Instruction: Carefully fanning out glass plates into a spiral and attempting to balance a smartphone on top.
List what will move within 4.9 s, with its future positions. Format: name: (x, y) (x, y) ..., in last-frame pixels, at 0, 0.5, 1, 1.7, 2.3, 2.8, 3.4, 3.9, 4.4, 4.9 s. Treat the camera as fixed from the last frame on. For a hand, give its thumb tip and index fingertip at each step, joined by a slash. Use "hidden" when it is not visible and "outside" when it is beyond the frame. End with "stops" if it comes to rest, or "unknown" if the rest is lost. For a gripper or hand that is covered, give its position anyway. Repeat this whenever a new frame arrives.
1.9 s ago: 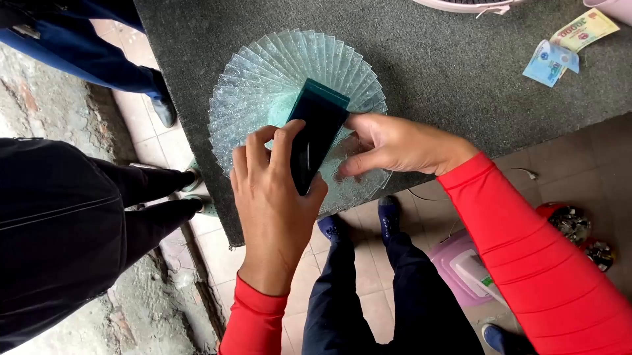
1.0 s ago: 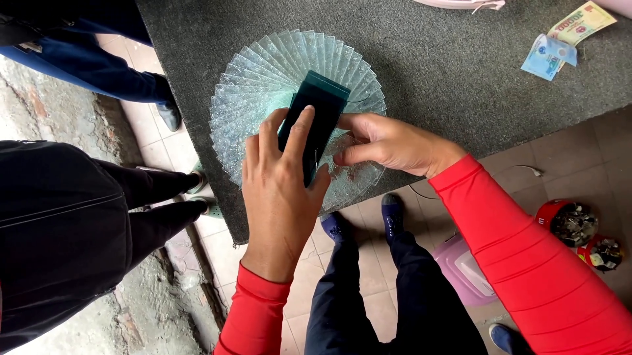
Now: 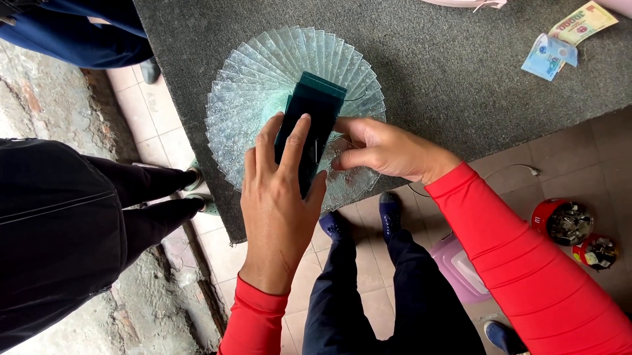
clear glass plate spiral: (288, 115) (286, 120) (280, 125) (341, 145) (342, 155) (335, 153) (335, 153) (337, 156) (334, 153) (318, 143)
stack of dark glass plates: (310, 130) (302, 138) (302, 138) (302, 138) (302, 138) (302, 138) (314, 119) (294, 126) (492, 18) (452, 112)
stack of dark glass plates: (308, 136) (303, 150) (303, 150) (303, 150) (303, 150) (303, 150) (304, 140) (291, 140) (485, 27) (446, 113)
left hand: (316, 173)/(305, 116) (210, 156)/(178, 142) (231, 160)/(203, 138) (341, 182)/(320, 169) (349, 192)/(323, 174) (345, 197)/(319, 179) (346, 197)/(320, 179) (348, 201)/(321, 181) (346, 200)/(319, 181) (333, 196)/(310, 176)
right hand: (333, 166)/(309, 144) (332, 168)/(307, 139) (328, 149)/(309, 133) (344, 114)/(334, 111) (356, 101)/(337, 115) (343, 128)/(291, 94) (333, 141)/(296, 113) (311, 147)/(304, 118) (500, 68)/(501, 42) (477, 112)/(488, 78)

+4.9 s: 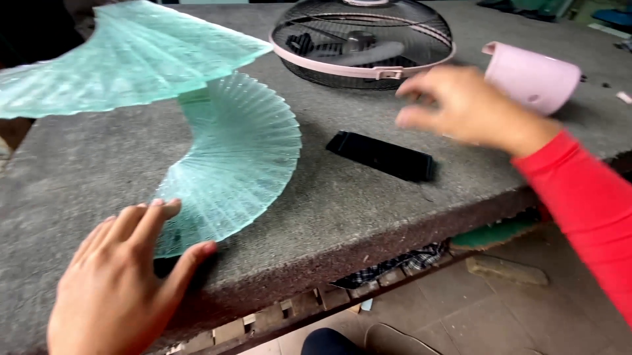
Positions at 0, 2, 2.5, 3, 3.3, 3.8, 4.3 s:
clear glass plate spiral: (193, 123) (180, 140) (184, 158) (193, 169) (194, 164) (171, 171) (171, 127)
left hand: (212, 248)/(176, 207) (194, 255)/(157, 261) (171, 296)/(143, 312) (151, 300)/(127, 330) (132, 303)/(161, 272) outside outside

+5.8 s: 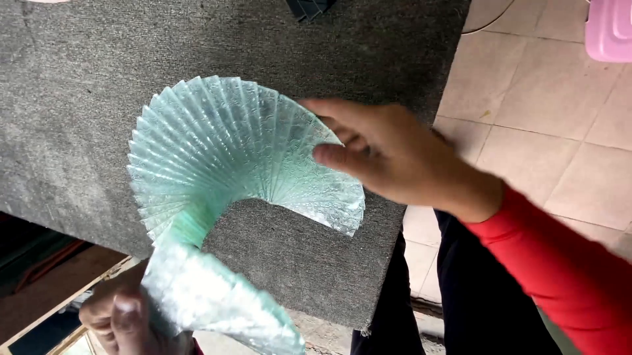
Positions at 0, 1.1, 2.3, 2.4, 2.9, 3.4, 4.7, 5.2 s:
clear glass plate spiral: (222, 192) (225, 222) (234, 211) (234, 209) (232, 207) (221, 205) (280, 201) (261, 218)
left hand: (154, 323)/(149, 297) (155, 311)/(188, 265) (139, 307)/(159, 257) (137, 304)/(156, 256) (128, 288)/(160, 247) (143, 302)/(169, 251) (90, 255)/(103, 238) (132, 196)/(108, 183)
right hand: (315, 152)/(299, 99) (332, 162)/(320, 102) (362, 164)/(346, 133) (363, 164)/(347, 132) (364, 163)/(346, 135) (359, 163)/(342, 138) (414, 228)/(360, 242) (339, 292)/(368, 234)

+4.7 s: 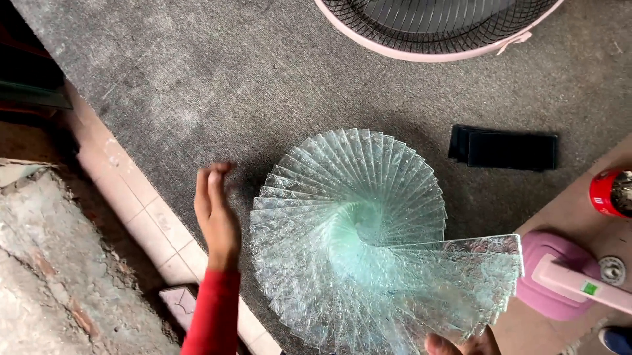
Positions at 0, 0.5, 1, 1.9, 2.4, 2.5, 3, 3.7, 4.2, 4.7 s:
clear glass plate spiral: (365, 242) (351, 244) (385, 242) (358, 236) (375, 243) (377, 242) (374, 233) (359, 246) (367, 247) (372, 243)
left hand: (214, 175)/(230, 169) (266, 157)/(254, 133) (346, 133)/(353, 118) (306, 148)/(327, 134) (273, 189)/(289, 166) (266, 202)/(277, 176) (267, 198)/(274, 183) (257, 215)/(281, 175) (263, 210)/(285, 176) (264, 196)/(288, 174)
right hand: (469, 321)/(426, 309) (415, 335)/(417, 307) (449, 343)/(447, 292) outside (468, 329)/(449, 309) (484, 318)/(460, 300) (473, 304)/(465, 283) (450, 328)/(446, 302) (461, 329)/(457, 305) (478, 327)/(459, 304)

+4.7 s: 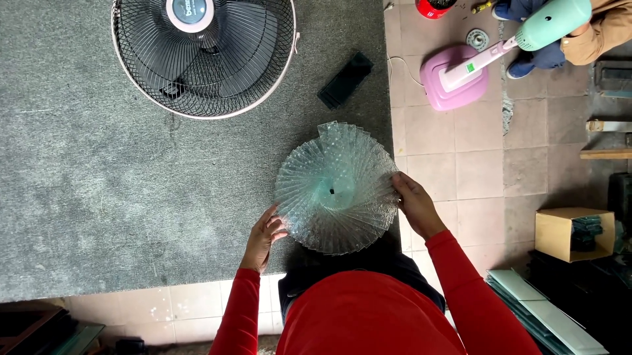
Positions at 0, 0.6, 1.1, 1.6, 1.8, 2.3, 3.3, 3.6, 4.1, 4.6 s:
clear glass plate spiral: (337, 188) (335, 194) (333, 195) (333, 192) (334, 190) (335, 189) (344, 197) (354, 197) (351, 196) (348, 177)
left hand: (282, 222)/(278, 203) (279, 223)/(275, 205) (273, 217)/(272, 202) (275, 205)/(273, 186) (274, 197)/(272, 182) (276, 190)/(272, 174) (280, 201)/(269, 186) (360, 198)/(341, 182) (367, 198)/(340, 186) (347, 196)/(336, 187)
right hand: (391, 173)/(386, 170) (401, 185)/(390, 186) (400, 187)/(389, 190) (400, 194)/(389, 198) (399, 201)/(389, 203) (398, 207)/(389, 210) (401, 208)/(388, 208) (402, 208)/(397, 211) (412, 215)/(405, 211) (367, 90)/(356, 76)

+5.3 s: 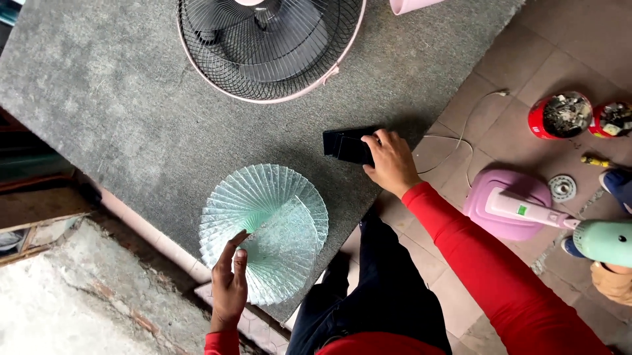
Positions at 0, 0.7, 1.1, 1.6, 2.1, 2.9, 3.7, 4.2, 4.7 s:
stack of dark glass plates: (357, 147) (355, 153) (340, 144) (371, 190) (364, 223) hidden (336, 263) stops
stack of dark glass plates: (346, 141) (346, 141) (346, 141) (346, 141) (346, 141) (346, 141) (343, 147) (345, 158) (320, 252)
left hand: (241, 250)/(245, 231) (242, 256)/(243, 235) (243, 255)/(244, 234) (240, 248)/(244, 233) (249, 251)/(235, 232) (263, 262)/(248, 240) (249, 259)/(246, 239) (246, 256)/(245, 237) (251, 260)/(243, 242)
right hand: (368, 165)/(365, 140) (363, 169)/(360, 146) (353, 152)/(338, 135) (375, 196)/(364, 195) (364, 230)/(365, 230) (319, 256)/(321, 252) (351, 163)/(355, 137) (351, 171)/(359, 152) (321, 269)/(324, 244)

